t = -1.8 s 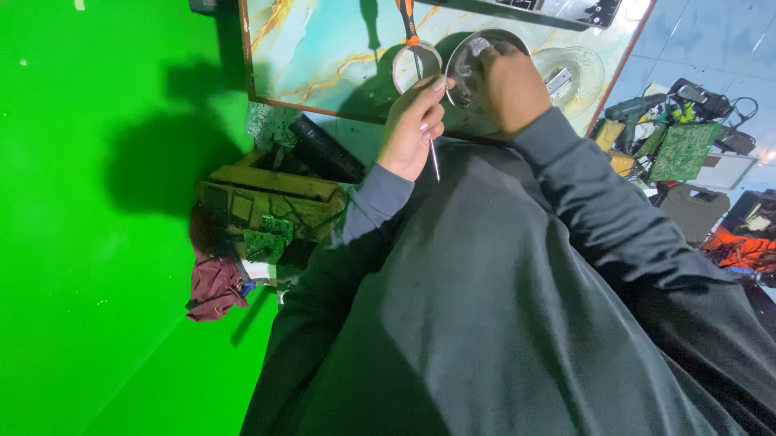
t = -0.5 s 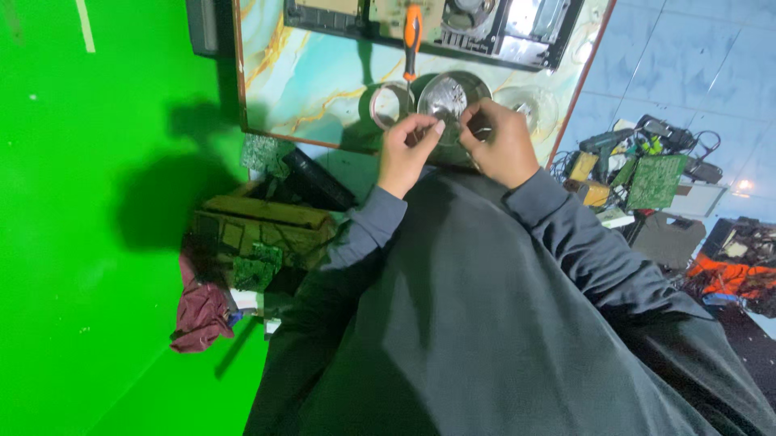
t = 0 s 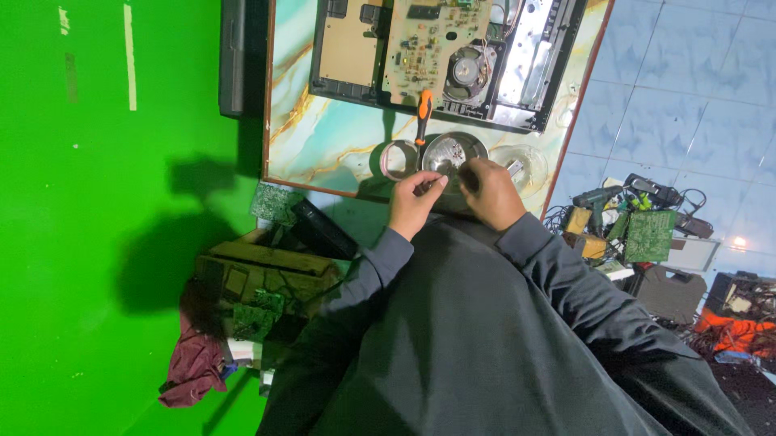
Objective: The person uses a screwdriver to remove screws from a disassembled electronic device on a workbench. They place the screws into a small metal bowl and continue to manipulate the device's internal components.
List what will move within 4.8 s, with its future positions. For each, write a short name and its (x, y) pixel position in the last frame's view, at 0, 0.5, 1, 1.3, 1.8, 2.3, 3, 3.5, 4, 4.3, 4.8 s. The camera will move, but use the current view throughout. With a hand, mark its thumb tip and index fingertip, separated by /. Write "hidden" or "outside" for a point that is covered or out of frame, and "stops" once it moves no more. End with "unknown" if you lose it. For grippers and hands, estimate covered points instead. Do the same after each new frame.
orange and black screwdriver: (421, 137) (390, 153) (326, 176) (285, 159) (299, 116) (297, 109) (300, 111) (304, 117) (303, 125) (297, 121) (324, 116)
left hand: (444, 181)/(440, 181) (414, 201)/(414, 198) (363, 213)/(366, 212) (323, 195)/(326, 192) (308, 162)/(315, 162) (304, 151)/(315, 150) (306, 163)/(324, 168) (323, 166)/(329, 164) (316, 169)/(322, 169) (308, 162)/(322, 162) (333, 162)/(341, 168)
right hand: (462, 186)/(465, 173) (430, 208)/(434, 202) (396, 215)/(399, 207) (357, 202)/(358, 193) (334, 173)/(339, 166) (330, 162)/(335, 158) (330, 166)/(327, 168) (341, 172)/(346, 168) (344, 176)/(346, 167) (341, 171)/(341, 162) (326, 175)/(332, 168)

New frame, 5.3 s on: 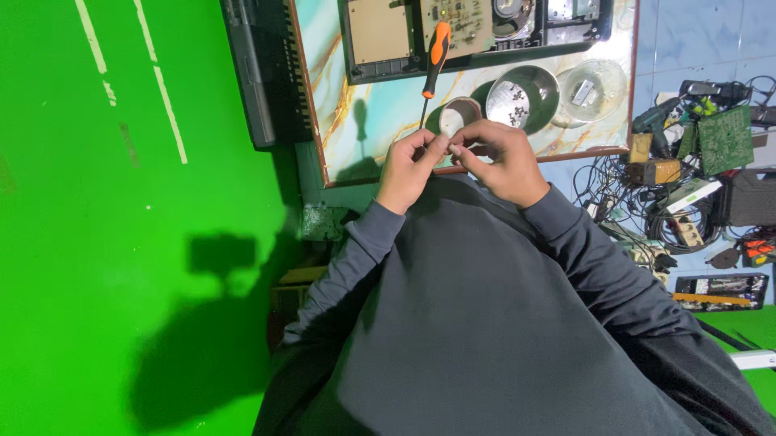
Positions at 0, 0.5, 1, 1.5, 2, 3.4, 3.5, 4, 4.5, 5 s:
orange and black screwdriver: (429, 91) (443, 85) (439, 95) (463, 88) (504, 98) outside outside outside outside outside
left hand: (444, 138)/(445, 153) (450, 136)/(440, 121) (436, 125)/(443, 123) (447, 117)/(447, 119) (478, 120)/(479, 122) (750, 107)/(751, 102) outside outside outside outside
right hand: (458, 151)/(458, 141) (491, 137)/(495, 128) (478, 123)/(476, 116) (485, 109)/(482, 106) (487, 117)/(490, 119) (758, 110)/(752, 108) outside outside outside outside

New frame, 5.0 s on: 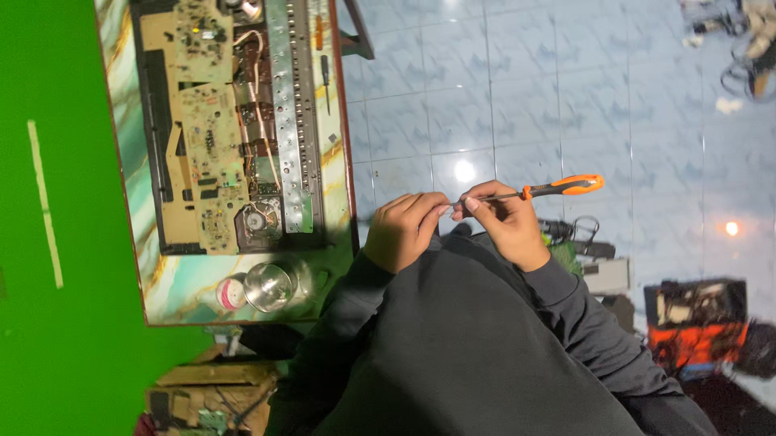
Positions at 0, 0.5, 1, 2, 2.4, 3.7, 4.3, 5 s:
orange and black screwdriver: (531, 193) (499, 91) (348, 117) (259, 113) (252, 133) (256, 145) (281, 170) (247, 183)
left hand: (444, 206)/(444, 202) (423, 161)/(424, 156) (319, 221)/(310, 216) (256, 222)/(251, 222) (263, 211)/(256, 214) (265, 209)/(267, 212) (268, 205)/(263, 211) (228, 199)/(200, 212)
right hand: (471, 204)/(466, 199) (448, 151)/(445, 147) (336, 195)/(331, 196) (255, 193)/(253, 194) (248, 195)/(244, 192) (250, 198)/(248, 194) (286, 189)/(279, 192) (281, 196)/(279, 198)

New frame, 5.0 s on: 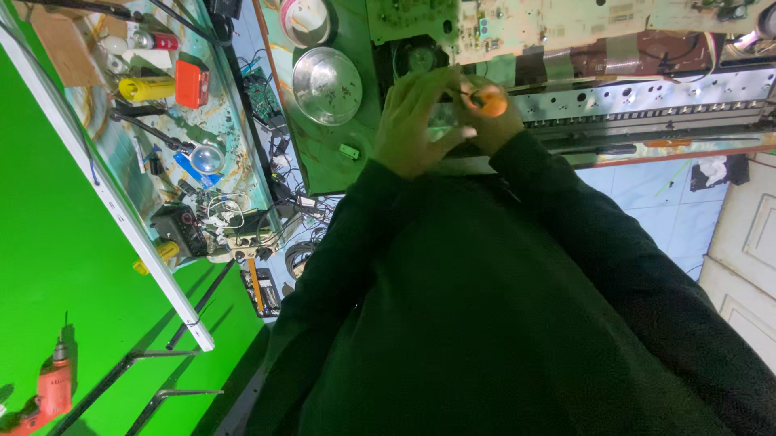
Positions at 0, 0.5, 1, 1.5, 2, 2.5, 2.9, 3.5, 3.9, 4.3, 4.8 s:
orange and black screwdriver: (485, 101) (470, 112) (470, 104) (466, 114) (462, 130) (465, 120) (473, 97) (480, 91) (481, 107) (471, 116) (479, 101)
left hand: (472, 128)/(453, 77) (463, 116)/(478, 90) (466, 111)/(474, 83) (468, 128)/(482, 106) (472, 137)/(470, 103) (458, 117)/(471, 94) (472, 112)/(469, 84) (482, 111)/(484, 82) (481, 126)/(491, 95) (479, 118)/(478, 85) (474, 119)/(480, 78)
right hand: (456, 110)/(453, 103) (469, 112)/(467, 94) (462, 107)/(469, 84) (461, 124)/(468, 100) (468, 147)/(460, 111) (470, 127)/(449, 98) (484, 110)/(482, 86) (488, 106)/(480, 87) (480, 122)/(484, 89) (476, 134)/(478, 107) (482, 112)/(478, 79)

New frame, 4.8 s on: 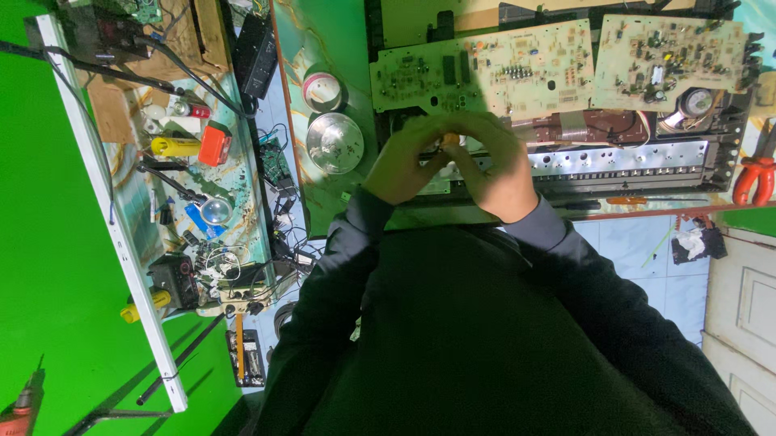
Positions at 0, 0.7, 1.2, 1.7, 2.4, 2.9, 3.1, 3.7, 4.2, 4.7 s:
right hand: (450, 145)/(446, 119) (454, 149)/(452, 115) (465, 141)/(464, 119) (464, 141)/(448, 126) (456, 147)/(457, 113) (467, 139)/(452, 116) (457, 152)/(460, 114) (448, 164)/(454, 137) (457, 144)/(456, 122) (453, 147)/(450, 127)

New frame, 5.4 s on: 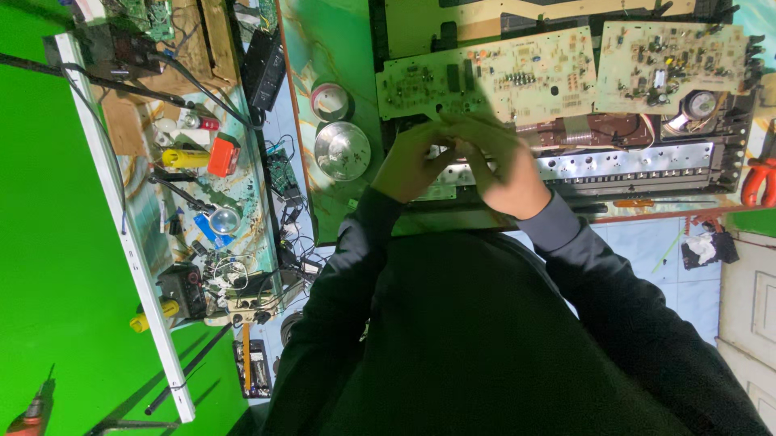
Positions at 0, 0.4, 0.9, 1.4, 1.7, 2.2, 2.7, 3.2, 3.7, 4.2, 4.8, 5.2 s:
orange and black screwdriver: (456, 145) (456, 151) (467, 158) (478, 148) (460, 144) (461, 143) (455, 155) (464, 166) (457, 156) (459, 152) (484, 151) (495, 144)
left hand: (457, 153)/(458, 136) (454, 160)/(459, 140) (461, 160)/(465, 133) (467, 156)/(464, 137) (459, 157)/(464, 139) (455, 156)/(459, 132) (453, 163)/(457, 137) (454, 166)/(453, 151) (458, 166)/(467, 141) (460, 156)/(456, 137) (490, 170)/(476, 146) (432, 164)/(429, 150)
right hand: (468, 152)/(454, 130) (458, 154)/(448, 137) (455, 161)/(444, 135) (465, 154)/(486, 135) (464, 157)/(464, 131) (471, 151)/(464, 140) (461, 163)/(461, 140) (453, 168)/(452, 150) (458, 162)/(463, 140) (462, 156)/(461, 138) (458, 172)/(457, 167) (450, 157)/(449, 151)

